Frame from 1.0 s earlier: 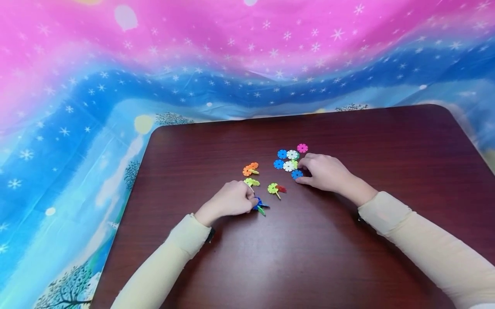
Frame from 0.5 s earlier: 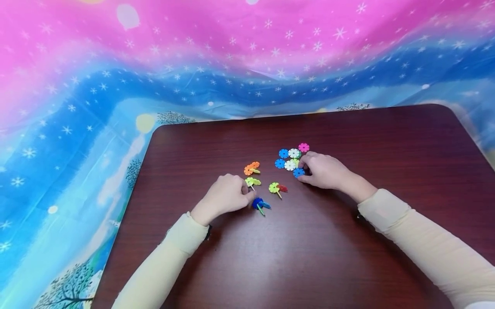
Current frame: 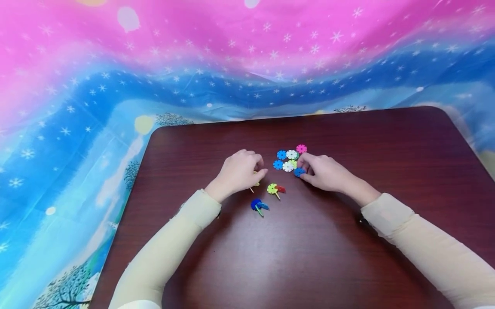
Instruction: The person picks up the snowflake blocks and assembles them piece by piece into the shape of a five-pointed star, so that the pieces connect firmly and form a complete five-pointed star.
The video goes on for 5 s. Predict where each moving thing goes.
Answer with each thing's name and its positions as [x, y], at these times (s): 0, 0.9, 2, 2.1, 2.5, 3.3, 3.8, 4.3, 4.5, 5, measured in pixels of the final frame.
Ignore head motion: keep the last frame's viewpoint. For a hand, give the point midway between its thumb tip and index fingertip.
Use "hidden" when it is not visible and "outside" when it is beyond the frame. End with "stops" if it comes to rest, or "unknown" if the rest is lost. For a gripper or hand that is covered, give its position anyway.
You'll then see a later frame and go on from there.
blue snowflake disc: [299, 173] [306, 168] [299, 165] [299, 165] [295, 168] [282, 156] [281, 157] [285, 159] [284, 160] hidden
blue snowflake disc: [278, 165] [280, 165] [289, 165] [289, 165] [290, 167] [276, 158] [277, 160] [280, 163] stops
left hand: [267, 171] [282, 165] [291, 162] [291, 163] [292, 166] [277, 157] [278, 158] [281, 160] [281, 161] [282, 164]
right hand: [302, 173] [309, 170] [304, 168] [304, 169] [302, 170] [293, 171] stops

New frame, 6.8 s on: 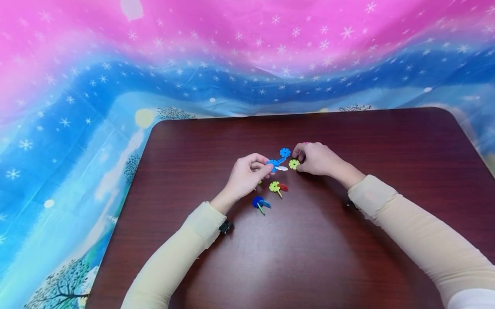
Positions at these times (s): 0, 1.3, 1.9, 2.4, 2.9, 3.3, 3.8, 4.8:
blue snowflake disc: [282, 160] [283, 161] [283, 165] [275, 161] [259, 152] [262, 153] [273, 160] hidden
blue snowflake disc: [273, 166] [275, 167] [275, 168] [269, 166] [253, 157] [255, 159] [266, 165] [263, 181]
white snowflake disc: [282, 168] [283, 169] [285, 171] [279, 167] [262, 158] [265, 159] [275, 168] [271, 180]
yellow-green snowflake disc: [294, 164] [294, 155] [291, 159] [284, 154] [265, 145] [269, 147] [280, 155] [279, 168]
yellow-green and red snowflake cluster: [276, 187] [276, 187] [276, 187] [276, 187] [273, 187] [280, 183] [293, 136] [283, 150]
left hand: [274, 165] [276, 167] [277, 168] [272, 165] [254, 158] [257, 158] [267, 164] [279, 167]
right hand: [298, 164] [296, 153] [295, 157] [290, 149] [282, 185] [282, 184] [296, 135] [285, 147]

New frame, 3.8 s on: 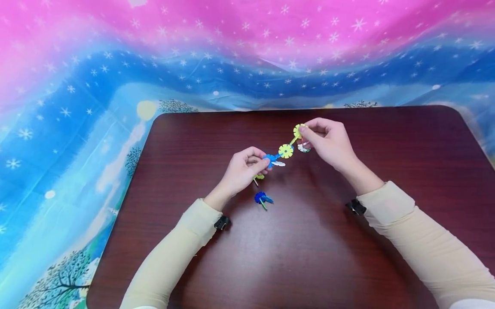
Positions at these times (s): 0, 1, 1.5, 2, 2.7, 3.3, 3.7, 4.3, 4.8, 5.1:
blue snowflake disc: [278, 156] hidden hidden hidden hidden hidden [270, 166] [270, 171] [271, 176] [272, 178]
blue snowflake disc: [270, 161] [267, 177] [268, 173] [261, 172] [258, 170] [260, 172] [265, 174] [266, 180] [267, 184] [268, 186]
white snowflake disc: [279, 164] [275, 176] [272, 173] [268, 170] [265, 168] [268, 169] [274, 170] [275, 177] [277, 181] [278, 183]
yellow-green snowflake disc: [285, 151] [283, 164] [282, 162] [274, 157] [270, 155] [272, 156] [275, 157] [275, 163] [276, 167] [277, 170]
yellow-green and red snowflake cluster: [299, 132] [288, 146] [287, 146] [275, 138] [268, 138] [269, 138] [268, 139] [268, 146] [268, 150] [271, 152]
blue snowflake disc: [289, 149] [289, 149] [289, 149] [289, 149] [288, 149] [290, 147] [290, 149] [287, 153] [287, 155] [286, 159]
left hand: [271, 160] [283, 163] [282, 160] [274, 156] [269, 155] [271, 155] [274, 157] [271, 150] stops
right hand: [302, 130] [290, 143] [290, 143] [299, 138] [291, 150] [294, 147] [295, 148] [292, 151] [292, 153] [291, 157]

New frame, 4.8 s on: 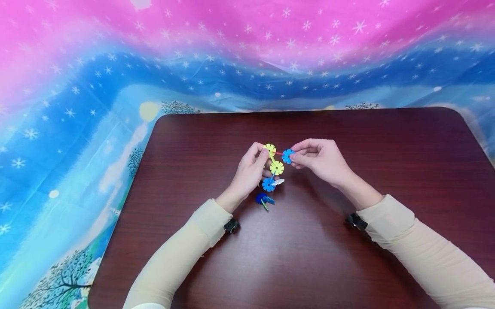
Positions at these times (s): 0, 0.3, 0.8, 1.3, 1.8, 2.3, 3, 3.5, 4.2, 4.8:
dark blue, green and blue snowflake cluster: [263, 199] [263, 199] [263, 199] [261, 202] [266, 197] [295, 135] [292, 142] [290, 150] stops
blue snowflake disc: [272, 177] [274, 179] [266, 170] [252, 161] [255, 164] [261, 170] [267, 177] [272, 188] [277, 184] [279, 183]
blue snowflake disc: [268, 185] [270, 187] [263, 179] [251, 170] [254, 173] [260, 178] [265, 186] [271, 198] [280, 191] [283, 190]
white snowflake disc: [278, 182] [279, 184] [272, 174] [259, 165] [262, 168] [268, 173] [274, 180] [279, 191] [285, 184] [287, 182]
yellow-green snowflake disc: [277, 168] [278, 170] [269, 161] [253, 152] [257, 155] [263, 160] [269, 166] [272, 178] [275, 174] [276, 174]
yellow-green and red snowflake cluster: [270, 151] [272, 153] [260, 145] [243, 139] [247, 142] [254, 146] [257, 150] [259, 162] stops
blue snowflake disc: [288, 156] [288, 160] [276, 149] [259, 139] [263, 142] [270, 148] [275, 154] [279, 165] stops
left hand: [272, 153] [273, 155] [260, 148] [244, 142] [248, 144] [255, 149] [267, 152] [278, 162] stops
right hand: [293, 154] [293, 158] [290, 147] [269, 200] [273, 194] [301, 139] [299, 145] [297, 151] stops

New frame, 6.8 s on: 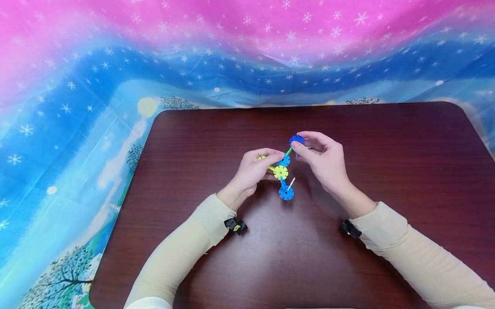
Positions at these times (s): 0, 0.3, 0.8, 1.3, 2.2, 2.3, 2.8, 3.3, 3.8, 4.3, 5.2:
dark blue, green and blue snowflake cluster: [296, 142] [296, 144] [296, 145] [293, 142] [280, 133] [281, 133] [286, 134] [286, 135] [281, 140] [279, 142] [278, 143]
blue snowflake disc: [284, 184] [284, 182] [285, 181] [287, 182] [279, 172] [281, 172] [286, 173] [290, 180] [287, 185] [291, 186] [295, 186]
blue snowflake disc: [287, 193] [289, 190] [289, 189] [291, 190] [285, 180] [287, 180] [292, 181] [295, 189] [292, 194] [297, 194] [301, 192]
white snowflake disc: [292, 184] [293, 181] [293, 180] [295, 181] [287, 170] [289, 170] [295, 171] [298, 178] [295, 183] [300, 184] [303, 183]
yellow-green snowflake disc: [281, 173] [281, 171] [281, 171] [283, 171] [274, 164] [275, 163] [281, 164] [286, 171] [282, 176] [286, 178] [289, 178]
yellow-green and red snowflake cluster: [263, 159] [262, 159] [262, 160] [264, 160] [258, 162] [259, 162] [265, 163] [272, 168] [271, 174] [273, 176] [274, 179]
blue snowflake disc: [285, 160] [285, 160] [285, 161] [285, 159] [273, 151] [274, 150] [280, 151] [284, 156] [280, 161] [282, 163] [284, 165]
white snowflake disc: hidden [307, 143] [307, 143] [307, 144] [306, 145] [306, 147] [298, 154] [298, 153] [294, 157] stops
left hand: [287, 155] [286, 155] [287, 154] [287, 153] [272, 144] [273, 144] [279, 145] [285, 145] [287, 146] [288, 149] [291, 147]
right hand: [299, 139] [296, 141] [297, 143] [302, 132] [309, 145] [310, 146] [304, 151] [303, 151] [300, 155] stops

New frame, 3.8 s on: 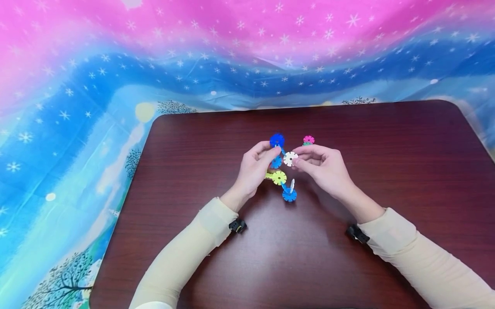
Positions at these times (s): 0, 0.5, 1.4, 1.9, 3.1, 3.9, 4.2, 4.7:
dark blue, green and blue snowflake cluster: [277, 142] [276, 143] [274, 145] [265, 141] [204, 127] [239, 139] [252, 144] [258, 151]
blue snowflake disc: [285, 186] [288, 188] [292, 187] [283, 184] [234, 157] [264, 177] [280, 184] [289, 188]
blue snowflake disc: [289, 195] [294, 195] [298, 193] [290, 191] [241, 160] [271, 183] [287, 190] [298, 194]
white snowflake disc: [292, 185] [297, 185] [299, 184] [291, 181] [239, 152] [271, 172] [287, 179] [296, 183]
yellow-green snowflake disc: [279, 178] [283, 179] [286, 180] [277, 176] [226, 153] [256, 169] [271, 177] [280, 181]
yellow-green and red snowflake cluster: [268, 176] [270, 178] [271, 181] [262, 177] [212, 158] [239, 174] [253, 180] [260, 186]
blue snowflake disc: [277, 162] [279, 165] [280, 166] [270, 162] [215, 141] [248, 158] [262, 165] [268, 169]
white snowflake disc: [291, 159] [290, 160] [291, 158] [280, 153] [221, 132] [256, 146] [270, 152] [278, 157]
yellow-green and white snowflake cluster: hidden hidden hidden hidden [251, 182] [290, 158] [298, 144] [297, 148]
left hand: [283, 148] [285, 150] [287, 149] [276, 144] [215, 130] [256, 143] [270, 151] [277, 155]
right hand: [297, 157] [296, 157] [295, 156] [290, 151] [255, 182] [290, 158] [302, 140] [300, 144]

